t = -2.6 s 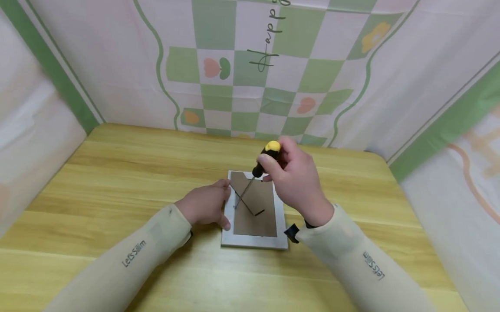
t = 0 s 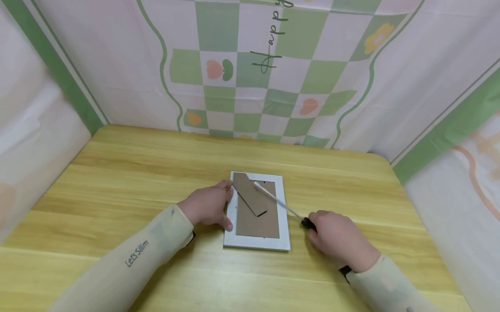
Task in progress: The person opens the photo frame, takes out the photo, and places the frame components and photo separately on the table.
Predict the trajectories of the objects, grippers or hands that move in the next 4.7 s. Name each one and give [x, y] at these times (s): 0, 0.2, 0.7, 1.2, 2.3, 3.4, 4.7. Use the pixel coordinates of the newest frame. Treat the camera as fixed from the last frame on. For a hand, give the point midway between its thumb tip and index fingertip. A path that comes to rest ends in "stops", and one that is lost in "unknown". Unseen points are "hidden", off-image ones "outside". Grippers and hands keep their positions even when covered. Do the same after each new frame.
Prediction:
black and yellow screwdriver: [297, 216] [313, 211] [357, 213] [361, 215] stops
left hand: [244, 208] [244, 208] [244, 208] [244, 209] [247, 218] [243, 219] [249, 225]
right hand: [324, 230] [335, 225] [373, 228] [355, 222] [309, 219] [289, 230] [297, 211]

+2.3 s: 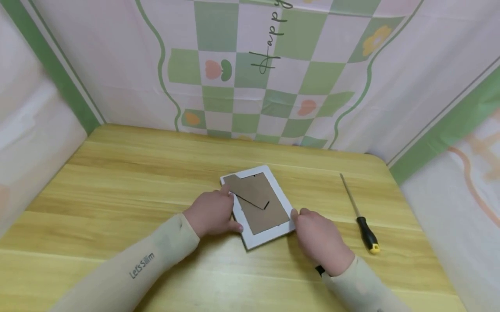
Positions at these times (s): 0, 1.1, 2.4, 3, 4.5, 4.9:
left hand: [245, 219] [241, 220] [247, 226] [261, 223] [265, 229] [264, 233]
right hand: [307, 220] [288, 231] [295, 212] stops

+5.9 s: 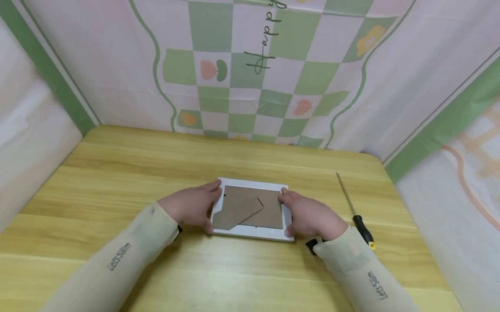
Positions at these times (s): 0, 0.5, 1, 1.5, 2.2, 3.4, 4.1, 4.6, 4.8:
black and yellow screwdriver: [355, 215] [355, 215] [355, 215] [356, 215] [356, 204] [357, 185] [323, 188] [302, 194] [296, 194]
right hand: [292, 213] [293, 214] [348, 212] [376, 237] [377, 223] [397, 192] [364, 190] [343, 191] [336, 191]

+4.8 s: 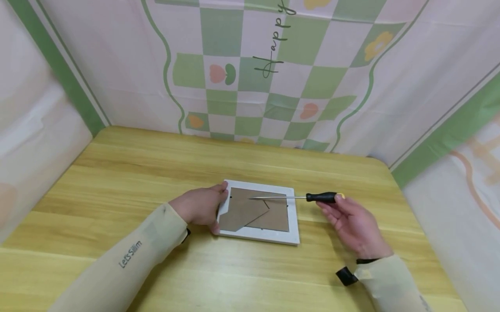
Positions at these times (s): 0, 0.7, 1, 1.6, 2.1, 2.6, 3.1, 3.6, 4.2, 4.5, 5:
black and yellow screwdriver: [302, 198] [287, 194] [287, 194] [287, 195] [287, 196] [286, 194] [284, 188] [277, 179] [265, 172] [256, 168] [240, 164]
right hand: [342, 195] [328, 194] [327, 194] [326, 194] [324, 195] [321, 191] [319, 182] [310, 169] [292, 157] [279, 152] [256, 146]

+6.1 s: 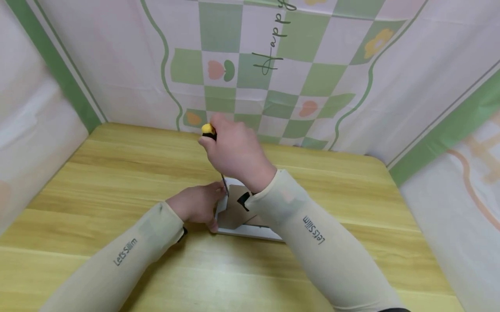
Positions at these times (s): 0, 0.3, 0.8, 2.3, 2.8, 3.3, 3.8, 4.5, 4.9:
black and yellow screwdriver: [216, 158] [220, 159] [249, 162] [303, 216] [332, 204] [332, 205] [328, 197] stops
white photo frame with brown backing: [247, 213] [247, 213] [247, 213] [247, 213] [247, 213] [247, 213] [247, 213] [258, 208] [260, 208]
left hand: [234, 209] [234, 209] [235, 208] [234, 209] [234, 209] [234, 208] [234, 209] [236, 205] [238, 194]
right hand: [218, 139] [221, 136] [269, 142] [328, 228] [349, 223] [350, 224] [309, 211] [301, 216] [300, 216]

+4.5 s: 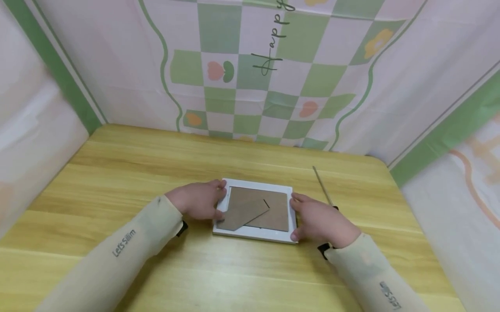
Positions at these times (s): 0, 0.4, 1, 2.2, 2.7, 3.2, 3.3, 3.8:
left hand: [236, 206] [238, 195] [234, 195] [241, 197] [247, 225] [243, 222] [242, 224] [242, 242]

